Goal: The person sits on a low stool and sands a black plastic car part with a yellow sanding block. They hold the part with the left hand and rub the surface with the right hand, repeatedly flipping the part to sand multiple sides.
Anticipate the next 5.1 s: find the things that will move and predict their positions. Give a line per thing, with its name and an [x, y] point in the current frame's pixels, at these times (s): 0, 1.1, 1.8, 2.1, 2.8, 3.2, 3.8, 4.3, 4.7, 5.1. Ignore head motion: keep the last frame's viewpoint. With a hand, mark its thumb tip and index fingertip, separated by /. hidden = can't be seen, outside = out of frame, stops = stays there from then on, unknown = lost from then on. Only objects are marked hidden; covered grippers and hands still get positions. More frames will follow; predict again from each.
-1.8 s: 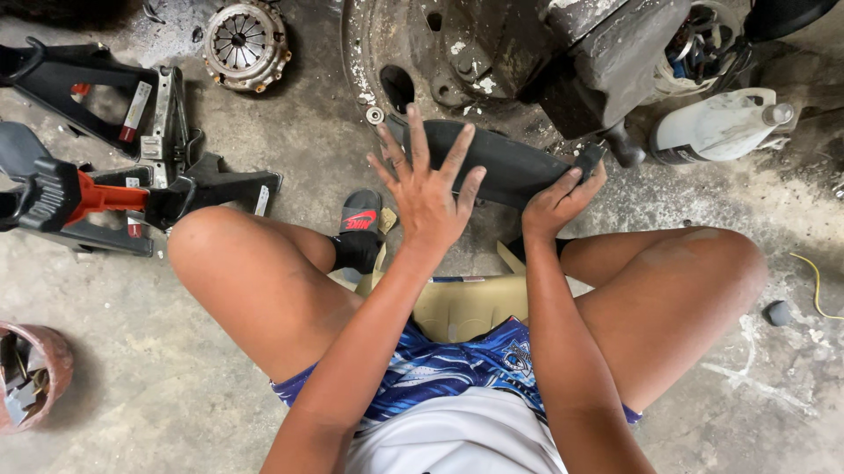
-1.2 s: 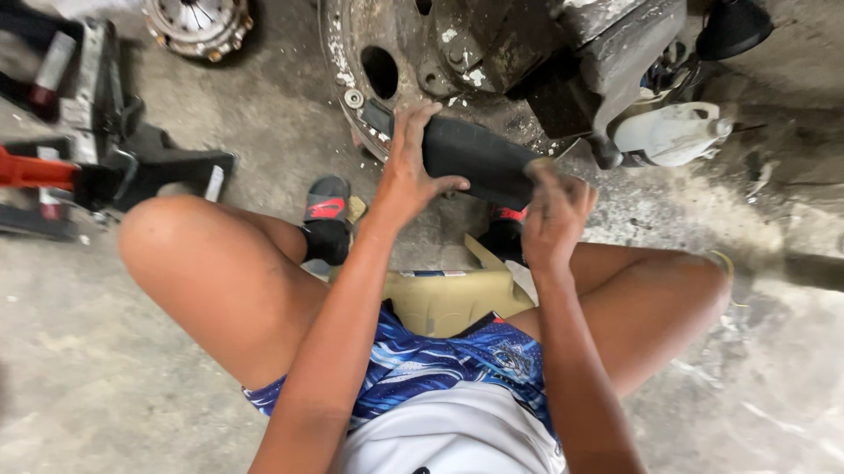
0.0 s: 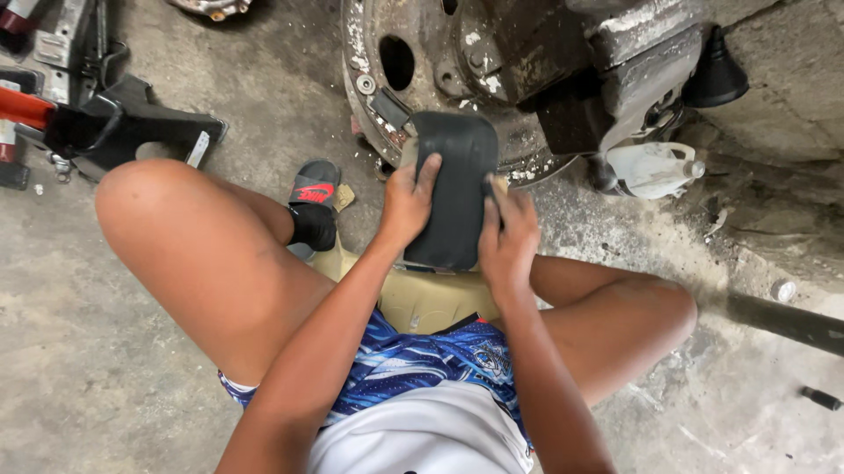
black plastic car part: [451, 188] [431, 174] [425, 174] [416, 171] [443, 188] [448, 176] [438, 184] [453, 177] [449, 168] [453, 171]
yellow and black sanding block: [496, 192] [467, 200] [458, 167] [447, 152] [482, 117] [469, 222] [467, 116] [468, 150] [459, 147] [538, 239]
left hand: [436, 157]/[441, 169] [404, 133]/[413, 167] [399, 130]/[410, 163] [380, 125]/[402, 158] [426, 146]/[425, 175] [417, 131]/[425, 151] [421, 132]/[426, 155] [433, 131]/[436, 160] [422, 120]/[434, 152] [423, 125]/[429, 160]
right hand: [492, 202]/[493, 178] [460, 205]/[461, 198] [454, 181]/[457, 177] [441, 171]/[442, 159] [480, 130]/[483, 128] [464, 239]/[463, 224] [456, 138]/[462, 128] [466, 173]/[468, 161] [459, 174]/[457, 159] [539, 248]/[545, 243]

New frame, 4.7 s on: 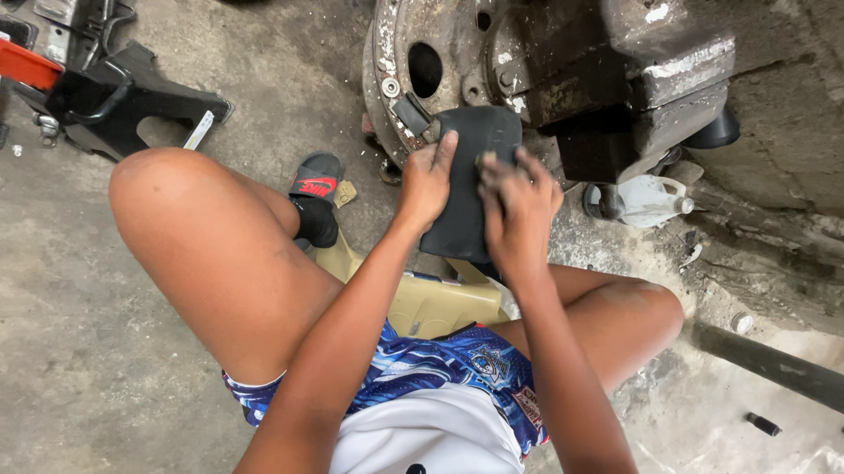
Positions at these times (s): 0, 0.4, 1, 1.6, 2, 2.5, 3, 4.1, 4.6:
black plastic car part: [471, 182] [474, 184] [459, 188] [456, 164] [453, 174] [460, 170] [458, 168] [447, 163] [465, 178]
yellow and black sanding block: [488, 165] [553, 259] [457, 241] [436, 196] [454, 198] [426, 205] [430, 202] [495, 179] [447, 212]
left hand: [453, 133]/[456, 164] [452, 138]/[449, 171] [468, 133]/[452, 152] [412, 195]/[429, 113] [401, 211]/[423, 154] [411, 189]/[420, 139] [406, 204]/[413, 145] [402, 197]/[408, 136] [421, 207]/[408, 124]
right hand: [485, 190]/[485, 175] [552, 268]/[560, 264] [469, 253]/[447, 236] [448, 232]/[428, 190] [456, 227]/[448, 185] [426, 238]/[412, 199] [427, 232]/[414, 191] [499, 209]/[508, 158] [468, 240]/[447, 188]

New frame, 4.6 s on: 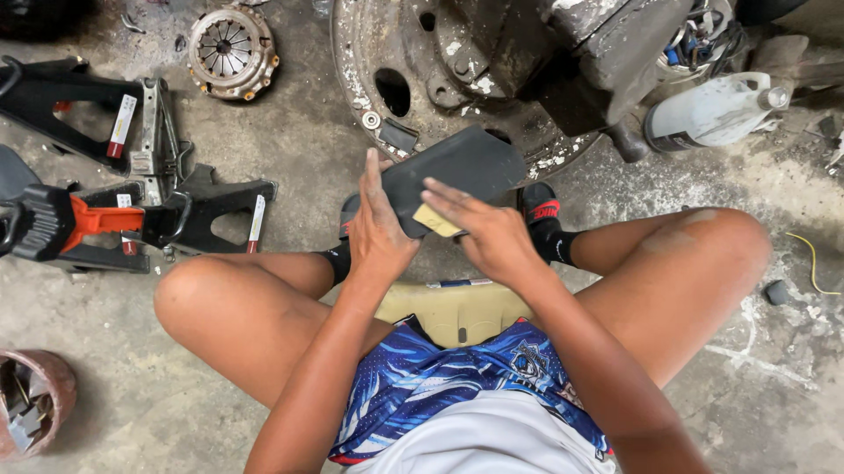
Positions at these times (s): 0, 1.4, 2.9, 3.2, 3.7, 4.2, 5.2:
black plastic car part: [448, 176] [459, 212] [435, 168] [443, 169] [453, 197] [455, 198] [428, 27]
yellow and black sanding block: [439, 217] [492, 172] [521, 148] [415, 200] [519, 160] [522, 159] [530, 181]
left hand: [423, 218]/[362, 152] [443, 230]/[365, 165] [403, 202]/[372, 153] [410, 209]/[366, 148] [423, 224]/[378, 158] [428, 222]/[392, 170] [455, 103]/[410, 67]
right hand: [475, 236]/[426, 195] [517, 184]/[502, 172] [531, 159]/[516, 139] [425, 237]/[403, 208] [530, 165]/[517, 153] [537, 162]/[523, 154] [555, 179]/[544, 168]

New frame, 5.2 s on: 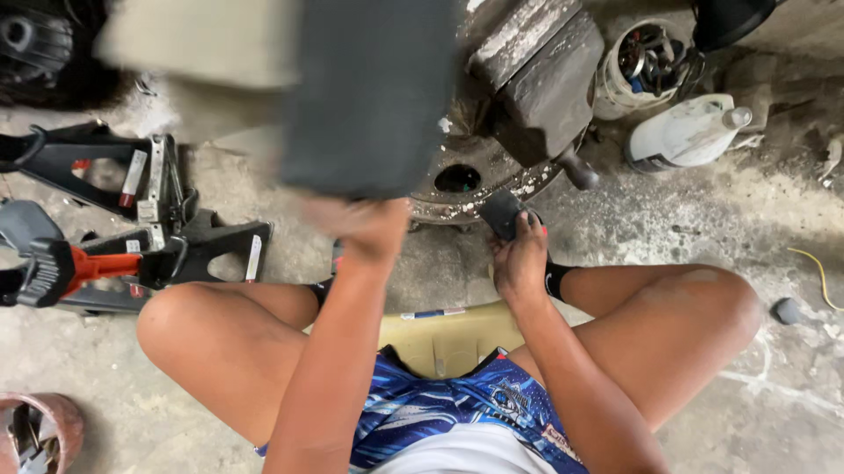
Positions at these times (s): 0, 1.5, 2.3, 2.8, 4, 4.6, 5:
black plastic car part: [359, 92] [394, 187] [424, 183] [407, 180] [444, 196] [395, 230] [374, 222]
yellow and black sanding block: [501, 213] [523, 182] [441, 195] [426, 201] [446, 258] [485, 206] [430, 229]
left hand: [395, 153]/[344, 127] [359, 227]/[341, 201] [398, 211]/[385, 190] [385, 213]/[373, 193] [421, 233]/[402, 207] [352, 244]/[332, 217] [334, 224]/[324, 213]
right hand: [524, 210]/[514, 200] [526, 193]/[530, 173] [467, 226]/[436, 203] [438, 246]/[411, 214] [447, 241]/[444, 244] [489, 221]/[487, 193] [444, 240]/[425, 203]

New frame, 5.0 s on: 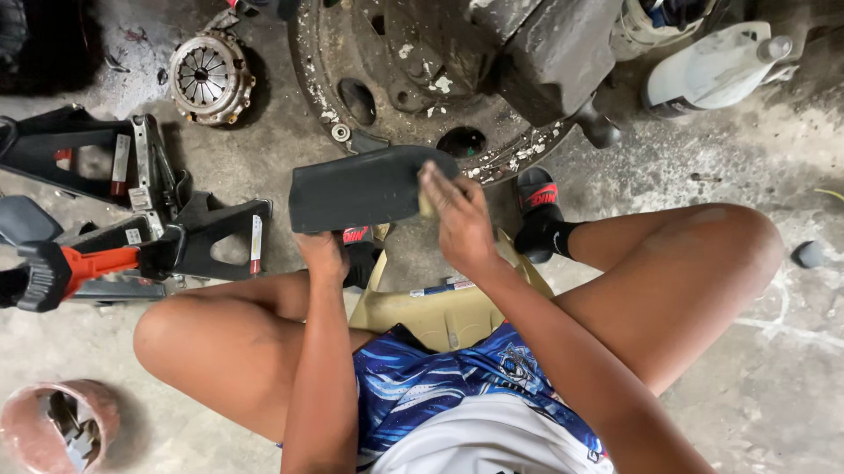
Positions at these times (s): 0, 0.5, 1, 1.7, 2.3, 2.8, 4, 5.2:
black plastic car part: [369, 190] [369, 192] [361, 188] [357, 168] [374, 208] [379, 221] [374, 217] [368, 220]
yellow and black sanding block: [430, 195] [422, 196] [409, 199] [435, 157] [453, 171] [453, 174] [453, 169] [403, 204]
left hand: [326, 195]/[315, 184] [326, 198]/[315, 184] [323, 198]/[309, 191] [349, 186]/[313, 174] [349, 234]/[360, 216] [360, 243]/[370, 229] [352, 242]/[364, 225] [350, 245]/[364, 226]
right hand: [447, 205]/[422, 165] [438, 215]/[413, 179] [426, 218]/[409, 175] [446, 184]/[428, 133] [458, 192]/[444, 155] [463, 183]/[440, 154] [461, 182]/[444, 145] [420, 219]/[394, 207]

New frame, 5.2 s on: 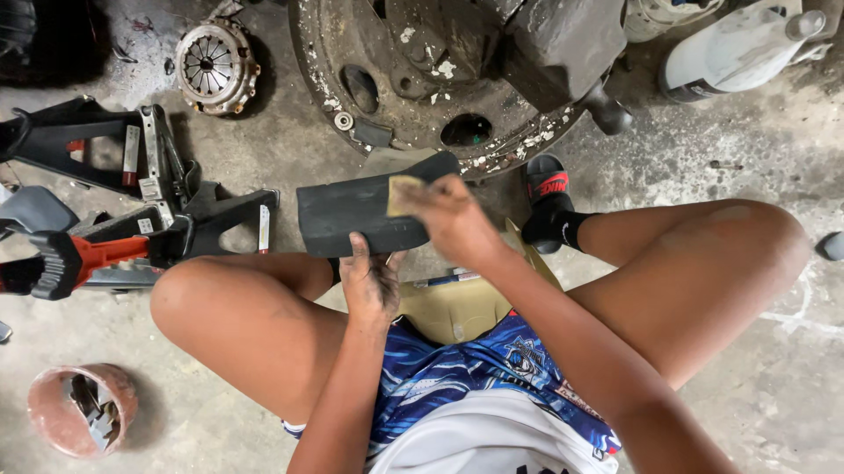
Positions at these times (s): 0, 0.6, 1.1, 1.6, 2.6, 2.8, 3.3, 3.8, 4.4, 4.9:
black plastic car part: [372, 211] [386, 219] [277, 69] [232, 38] [372, 169] [374, 168] [397, 158] [409, 166] [413, 206] [418, 195]
yellow and black sanding block: [406, 195] [460, 156] [452, 153] [452, 162] [426, 158] [421, 155] [455, 149] [479, 153] [458, 176] [468, 150]
left hand: [354, 236]/[368, 217] [370, 240]/[370, 226] [301, 127]/[306, 97] [263, 96]/[266, 65] [418, 177]/[330, 197] [380, 172]/[321, 191] [339, 176]/[340, 170] [390, 184]/[343, 160] [391, 188]/[359, 192] [419, 235]/[357, 160]
right hand: [424, 210]/[397, 197] [455, 149]/[445, 133] [449, 149]/[438, 143] [448, 160]/[434, 152] [448, 181]/[425, 151] [446, 179]/[420, 147] [477, 166]/[452, 142] [500, 168]/[474, 146] [483, 192]/[456, 171] [497, 173]/[474, 151]

